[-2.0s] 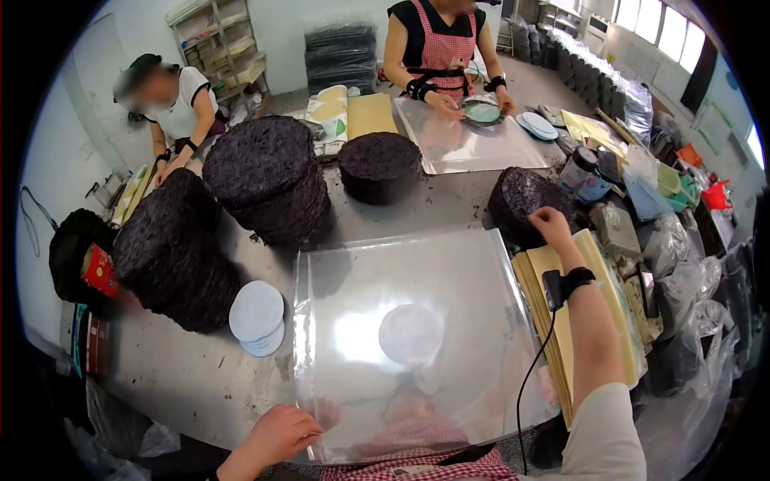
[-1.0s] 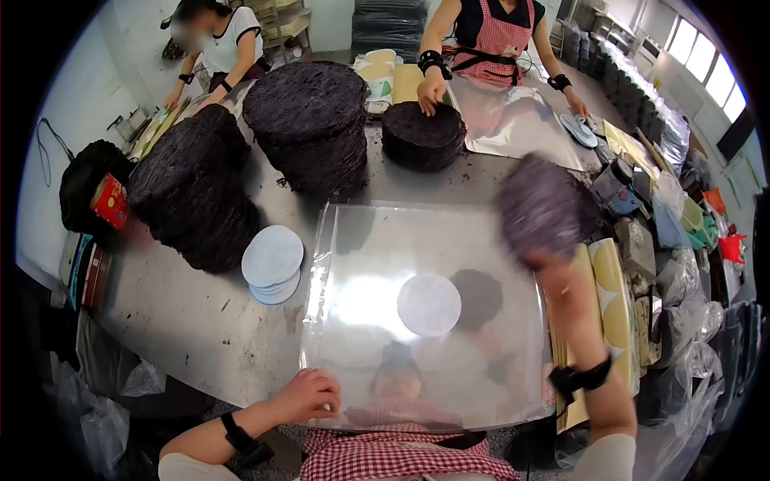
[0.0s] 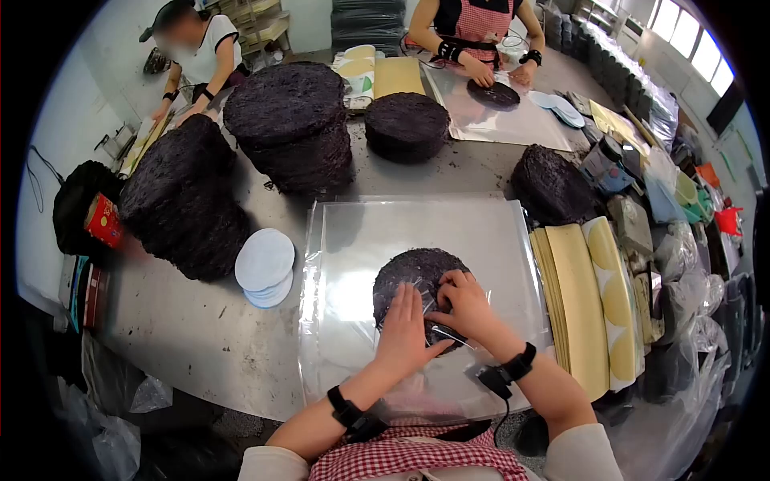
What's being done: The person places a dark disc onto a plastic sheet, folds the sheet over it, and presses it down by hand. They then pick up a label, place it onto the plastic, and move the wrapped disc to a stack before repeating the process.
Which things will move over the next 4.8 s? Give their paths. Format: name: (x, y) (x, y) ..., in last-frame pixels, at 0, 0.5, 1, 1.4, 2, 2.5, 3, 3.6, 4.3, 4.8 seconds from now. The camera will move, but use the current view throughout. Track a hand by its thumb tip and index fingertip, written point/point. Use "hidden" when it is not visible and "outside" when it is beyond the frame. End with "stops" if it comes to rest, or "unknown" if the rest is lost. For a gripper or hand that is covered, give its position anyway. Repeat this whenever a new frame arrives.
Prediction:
green round sticker: hidden hidden hidden hidden hidden hidden hidden hidden (648, 349) (719, 325)
left hand: (434, 324)/(420, 291) (444, 343)/(453, 312) (436, 340)/(427, 307) (435, 341)/(426, 297) (434, 328)/(440, 274) (435, 321)/(433, 269) (439, 323)/(439, 274) (444, 312)/(455, 290) stops
right hand: (433, 316)/(443, 302) (470, 335)/(489, 307) (452, 322)/(452, 306) (446, 309)/(450, 290) (445, 305)/(448, 286) (423, 325)/(442, 285) (425, 312)/(446, 269) (507, 321)/(508, 311) (612, 361)/(615, 359) (717, 337)/(713, 330)

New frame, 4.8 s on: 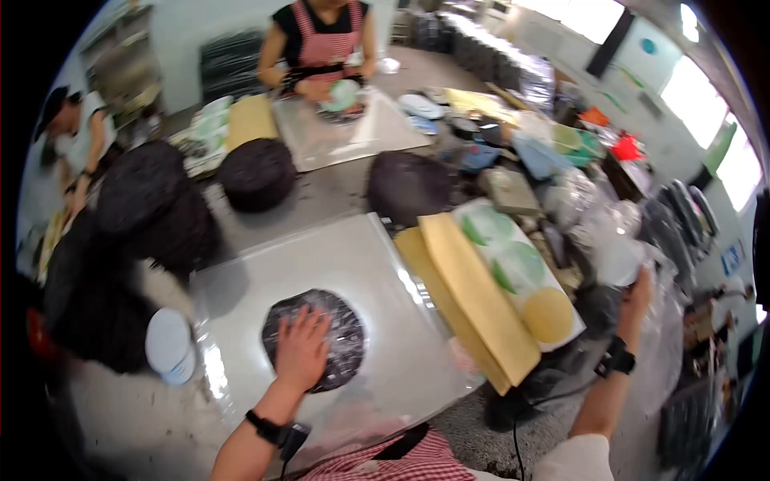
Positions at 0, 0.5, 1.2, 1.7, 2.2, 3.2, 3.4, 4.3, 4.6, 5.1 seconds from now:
dark seaweed disc: (314, 339) (314, 341) (314, 343) (181, 66) (110, 99) hidden hidden hidden hidden hidden
dark seaweed disc: (409, 182) (409, 182) (409, 182) (409, 182) (408, 176) (411, 176) (472, 142) (312, 345) stops
clear plastic sheet: (314, 339) (314, 341) (314, 343) (181, 66) (110, 99) hidden hidden hidden hidden hidden
white round paper label: (167, 340) (167, 340) (167, 340) (166, 339) (168, 334) (316, 344) (316, 344) hidden hidden hidden
green round sticker: (618, 261) (325, 339) (325, 340) (180, 66) (110, 99) hidden hidden hidden hidden hidden
left hand: (326, 345)/(325, 316) (330, 353)/(317, 315) (332, 348)/(309, 310) (185, 350)/(175, 338) (171, 347)/(170, 346) (254, 427)/(252, 419) (262, 415)/(262, 409) (273, 340)/(271, 340) (332, 383)/(296, 341) (312, 372)/(305, 343)
right hand: (640, 261)/(632, 256) (318, 344)/(322, 309) (346, 325)/(344, 300) (248, 156)/(253, 137) (400, 208)/(404, 196) (418, 186)/(419, 190) (500, 155)/(505, 152) (323, 351)/(315, 340) (322, 366)/(330, 350) (380, 401)/(389, 360)

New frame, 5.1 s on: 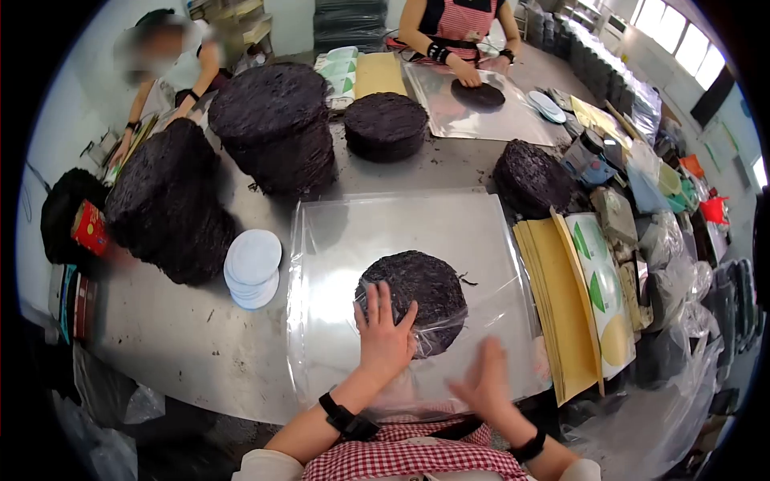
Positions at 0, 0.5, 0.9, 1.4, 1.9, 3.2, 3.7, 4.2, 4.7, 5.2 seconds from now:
dark seaweed disc: (411, 303) (415, 306) (411, 306) (411, 302) (414, 306) (414, 307) (412, 308) (408, 308) outside outside
clear plastic sheet: (409, 301) (410, 296) (409, 301) (410, 307) (411, 308) (412, 308) (412, 309) (408, 308) outside outside
green round sticker: (605, 290) (605, 290) (605, 290) (605, 290) (605, 290) (656, 214) (419, 297) (423, 305) outside outside
left hand: (407, 333)/(412, 302) (415, 338)/(400, 290) (414, 330)/(406, 286) (409, 321)/(409, 278) (420, 315)/(426, 281) (422, 311)/(423, 278) (422, 319)/(415, 282) (432, 322)/(419, 276) (271, 273)/(266, 259) (242, 264)/(241, 264)
right hand: (458, 378)/(485, 341) (423, 324)/(422, 290) (416, 323)/(419, 296) (403, 327)/(415, 284) (418, 309)/(427, 277) (639, 265)/(645, 245) (417, 298)/(413, 272) (448, 302)/(443, 289) (428, 98)/(431, 81) (528, 196)/(534, 189)

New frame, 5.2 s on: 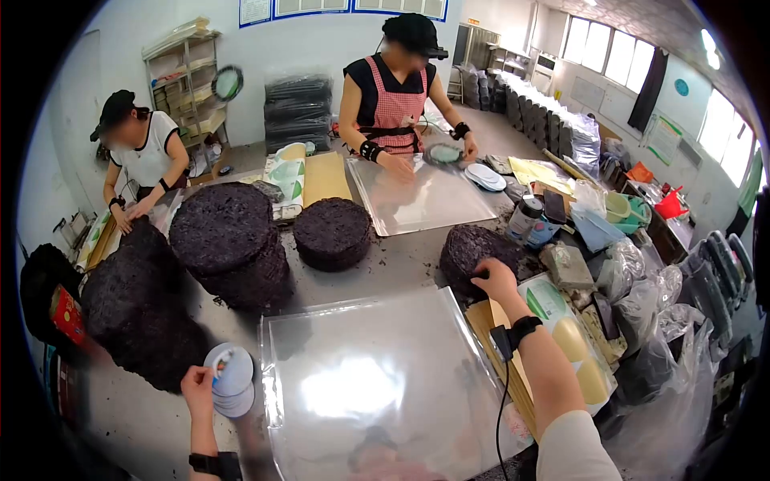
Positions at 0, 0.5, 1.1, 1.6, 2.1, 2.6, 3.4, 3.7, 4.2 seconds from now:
dark seaweed disc: (479, 253) (477, 254) (374, 399) (366, 402) (368, 400) stops
white round paper label: (231, 369) (379, 394) hidden hidden hidden hidden hidden hidden hidden
left hand: (218, 376)/(217, 376) (348, 434)/(350, 420) outside (342, 409)/(333, 408) (395, 428)/(388, 395) (385, 423)/(387, 395) (387, 424)/(375, 395) (377, 417)/(372, 391) (374, 403)/(373, 375)
right hand: (474, 280)/(479, 272) (484, 265)/(484, 265) (397, 433)/(393, 421) (390, 423)/(382, 402) (400, 418)/(400, 402) (418, 420)/(449, 383) (381, 405)/(379, 386) (374, 413)/(373, 374) (371, 413)/(383, 369)

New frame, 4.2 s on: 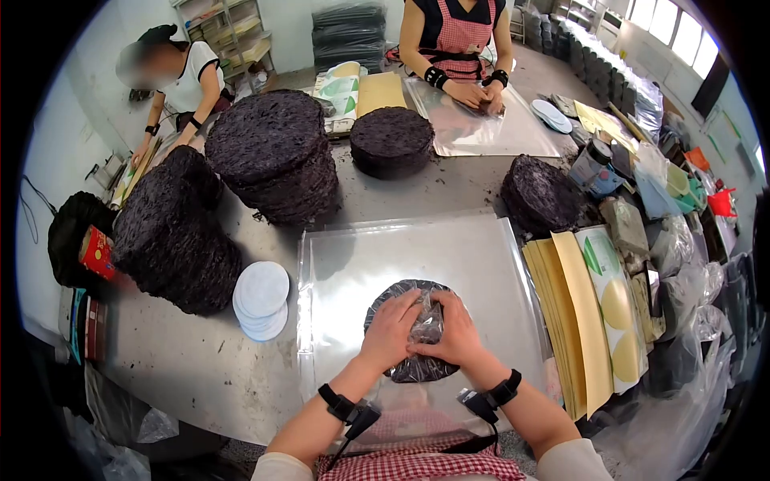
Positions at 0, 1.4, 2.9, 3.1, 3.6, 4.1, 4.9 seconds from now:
dark seaweed disc: (416, 331) (423, 337) (449, 355) outside hidden hidden hidden
clear plastic sheet: (416, 331) (422, 337) (453, 352) outside hidden hidden hidden
green round sticker: (599, 253) (598, 251) (452, 356) outside hidden hidden hidden
sticker backing sheet: (615, 305) (605, 290) (611, 307) stops
stack of dark seaweed discs: (166, 214) (166, 214) (166, 214) (166, 214) (191, 217) (151, 221) (561, 168)
left hand: (416, 335)/(420, 303) (431, 346)/(438, 315) (362, 327)/(359, 300) (205, 301)/(184, 284) (150, 253)/(148, 241) (98, 313)/(114, 275) (290, 319)/(281, 296)
right hand: (412, 346)/(432, 298) (609, 247)/(609, 247) (456, 323)/(444, 300) (379, 103)/(375, 75) (229, 205)/(233, 224) (204, 231)/(204, 212) (585, 204)/(568, 195)

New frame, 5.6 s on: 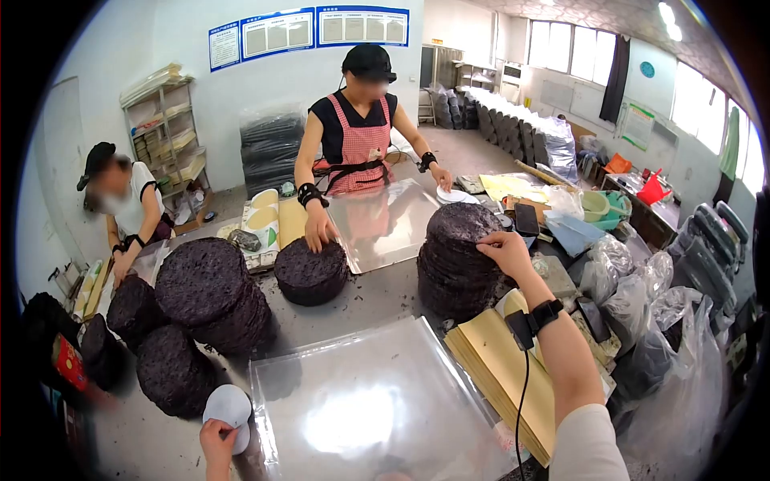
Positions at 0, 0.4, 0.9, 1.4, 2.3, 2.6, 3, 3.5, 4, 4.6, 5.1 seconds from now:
dark seaweed disc: (464, 228) (532, 194) (370, 421) (371, 429) (355, 428) (359, 430) (359, 428) (357, 429) (356, 426) (356, 429) (362, 432)
clear plastic sheet: (375, 406) (375, 406) (375, 406) (365, 432) (362, 426) (365, 427) (364, 421) (363, 415) (368, 427) stops
left hand: (232, 432)/(229, 430) (208, 416)/(206, 417) (337, 432)/(329, 422) outside (400, 457)/(364, 420) (373, 445)/(374, 428) (375, 452)/(363, 432) (366, 433)/(346, 405) (367, 432)/(353, 405) (367, 437)/(357, 405) (366, 437)/(368, 410)
right hand: (481, 249)/(483, 244) (556, 203)/(550, 202) (397, 456)/(394, 451) (374, 443)/(363, 417) (383, 446)/(378, 429) outside (381, 450)/(384, 418) (376, 447)/(369, 421) (370, 441)/(363, 413) (365, 436)/(361, 400) (386, 444)/(376, 419)

